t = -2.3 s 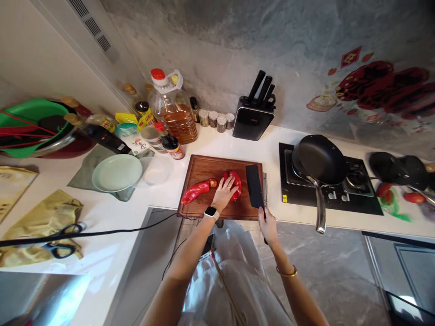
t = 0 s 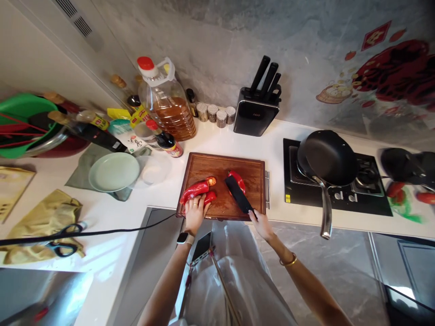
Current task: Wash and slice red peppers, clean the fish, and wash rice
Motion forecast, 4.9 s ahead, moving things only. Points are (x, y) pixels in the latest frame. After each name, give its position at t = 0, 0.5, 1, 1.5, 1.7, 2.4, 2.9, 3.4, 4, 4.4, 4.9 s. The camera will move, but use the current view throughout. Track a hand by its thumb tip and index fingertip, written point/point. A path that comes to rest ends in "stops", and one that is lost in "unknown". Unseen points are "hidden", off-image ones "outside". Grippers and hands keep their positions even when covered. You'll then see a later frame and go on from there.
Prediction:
black cleaver: (240, 197) (264, 196) (257, 197) (250, 191) (255, 187) (251, 204) (246, 204) (236, 195) (233, 189) (259, 195) (256, 202)
wrinkled red pepper: (197, 188) (197, 188) (197, 188) (197, 188) (197, 188) (197, 188) (197, 188) (197, 188) (197, 181) (206, 172) (206, 172)
long red pepper: (204, 199) (200, 199) (200, 199) (200, 199) (200, 199) (200, 199) (200, 199) (200, 199) (201, 190) (202, 182) (208, 182)
plump red pepper: (238, 180) (238, 181) (224, 191) (221, 205) (228, 199) (225, 202) (223, 203) (209, 203) (207, 197) (205, 189) (212, 190)
left hand: (209, 204)/(206, 195) (242, 175)/(233, 178) (228, 195)/(222, 184) (222, 209)/(222, 199) (229, 203)/(229, 195) (227, 206)/(227, 199) (228, 205)/(227, 199) (211, 209)/(205, 199) (210, 200)/(193, 182) (231, 199)/(230, 173) (237, 193)/(239, 176)
right hand: (250, 211)/(247, 215) (270, 213)/(264, 218) (268, 212)/(266, 218) (260, 202)/(259, 208) (265, 202)/(263, 206) (269, 216)/(270, 219) (258, 215)/(259, 216) (247, 209)/(247, 211) (241, 203)/(239, 206) (261, 209)/(258, 214) (260, 213)/(255, 218)

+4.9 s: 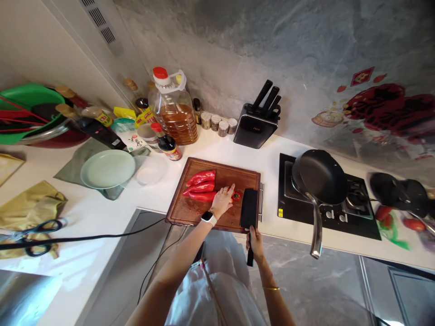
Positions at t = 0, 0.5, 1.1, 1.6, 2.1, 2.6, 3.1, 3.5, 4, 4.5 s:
black cleaver: (249, 213) (235, 215) (232, 216) (192, 215) outside outside outside outside (216, 251) (232, 213)
pepper stem ends: (235, 195) (235, 196) (228, 199) (168, 204) outside hidden hidden hidden hidden hidden
left hand: (231, 202)/(235, 185) (232, 201)/(234, 190) (225, 206)/(224, 189) (185, 214)/(170, 200) outside unknown
right hand: (252, 225)/(247, 230) (236, 227)/(232, 232) (233, 230)/(231, 237) (200, 232)/(205, 236) outside outside outside outside (223, 269)/(226, 263) (233, 228)/(231, 229)

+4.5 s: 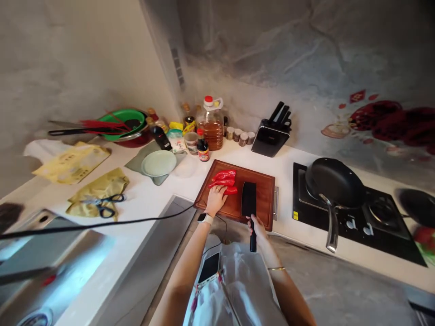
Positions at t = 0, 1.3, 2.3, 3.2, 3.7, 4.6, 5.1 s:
black cleaver: (249, 204) (257, 194) (255, 208) (255, 208) (255, 207) (254, 207) (256, 210)
plump red pepper: (228, 189) (247, 197) (245, 195) stops
left hand: (226, 195)/(228, 188) (247, 202)/(245, 196) (245, 197)/(243, 193) (244, 198)/(241, 194) (244, 199)/(242, 194) (248, 201)/(242, 191) (246, 200)/(240, 191)
right hand: (251, 215)/(248, 219) (263, 210)/(262, 212) (262, 224)/(260, 225) (258, 226)/(257, 227) stops

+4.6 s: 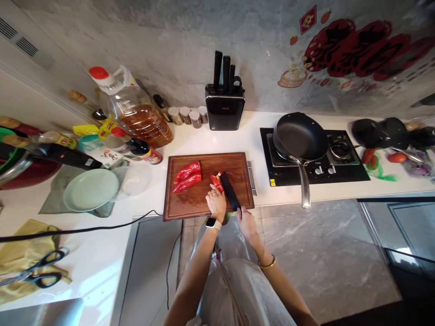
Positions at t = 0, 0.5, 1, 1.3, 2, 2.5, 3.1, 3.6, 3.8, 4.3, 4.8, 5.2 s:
black cleaver: (230, 193) (234, 195) (236, 195) (233, 194) (233, 189) (230, 185) (227, 181) (225, 189) (218, 198) (213, 194) (209, 188) (213, 189)
left hand: (223, 191)/(213, 182) (220, 191)/(211, 183) (219, 191)/(212, 182) (220, 190)/(215, 180) (215, 193)/(212, 184) (213, 191)/(211, 184) (192, 204)/(188, 194) (190, 221)/(191, 213) (192, 225)/(193, 218) (206, 201)/(206, 196) (215, 195)/(214, 190) (208, 192)/(206, 188)
right hand: (239, 210)/(239, 209) (240, 208)/(239, 211) (241, 206)/(243, 211) (239, 206)/(238, 213) (238, 200)/(236, 205) unknown

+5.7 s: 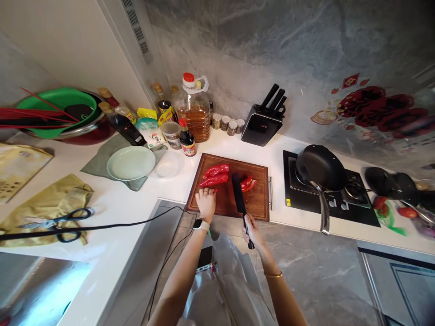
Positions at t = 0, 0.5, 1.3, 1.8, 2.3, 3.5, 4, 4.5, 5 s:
black cleaver: (239, 196) (255, 181) (246, 196) (247, 200) (250, 200) (254, 200) (258, 200) (267, 201) (262, 197)
left hand: (215, 192)/(213, 190) (215, 199)/(216, 193) (223, 216)/(225, 207) (230, 225)/(232, 216) (230, 225)/(232, 217) (232, 224)/(233, 216) (235, 223)/(237, 215) (237, 212)/(236, 206) (246, 194)/(243, 188)
right hand: (245, 216)/(244, 221) (256, 204)/(258, 195) (244, 217)/(245, 207) (245, 222)/(246, 211) (252, 223)/(252, 212) (253, 222)/(254, 210) (254, 220)/(257, 209) (264, 221)/(264, 213) (263, 218)/(261, 219)

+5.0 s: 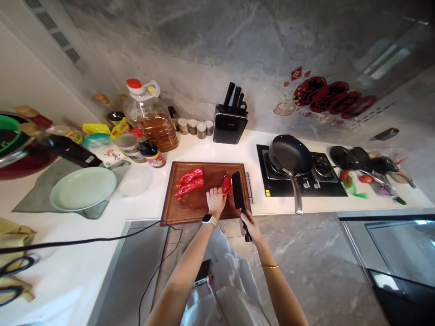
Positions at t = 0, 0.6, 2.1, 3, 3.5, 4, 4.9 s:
black cleaver: (239, 194) (242, 192) (222, 199) (198, 209) (200, 204) (203, 199) (183, 186)
long red pepper: (190, 187) (190, 187) (202, 188) (208, 183) stops
left hand: (225, 194)/(222, 189) (212, 189)/(214, 195) (192, 205)/(188, 198) (176, 212)/(178, 205) (179, 194)/(178, 194) (179, 202)/(175, 200) (171, 174)/(168, 168)
right hand: (242, 215)/(242, 215) (250, 210)/(247, 209) (226, 225)/(227, 212) (210, 225)/(210, 215) unknown

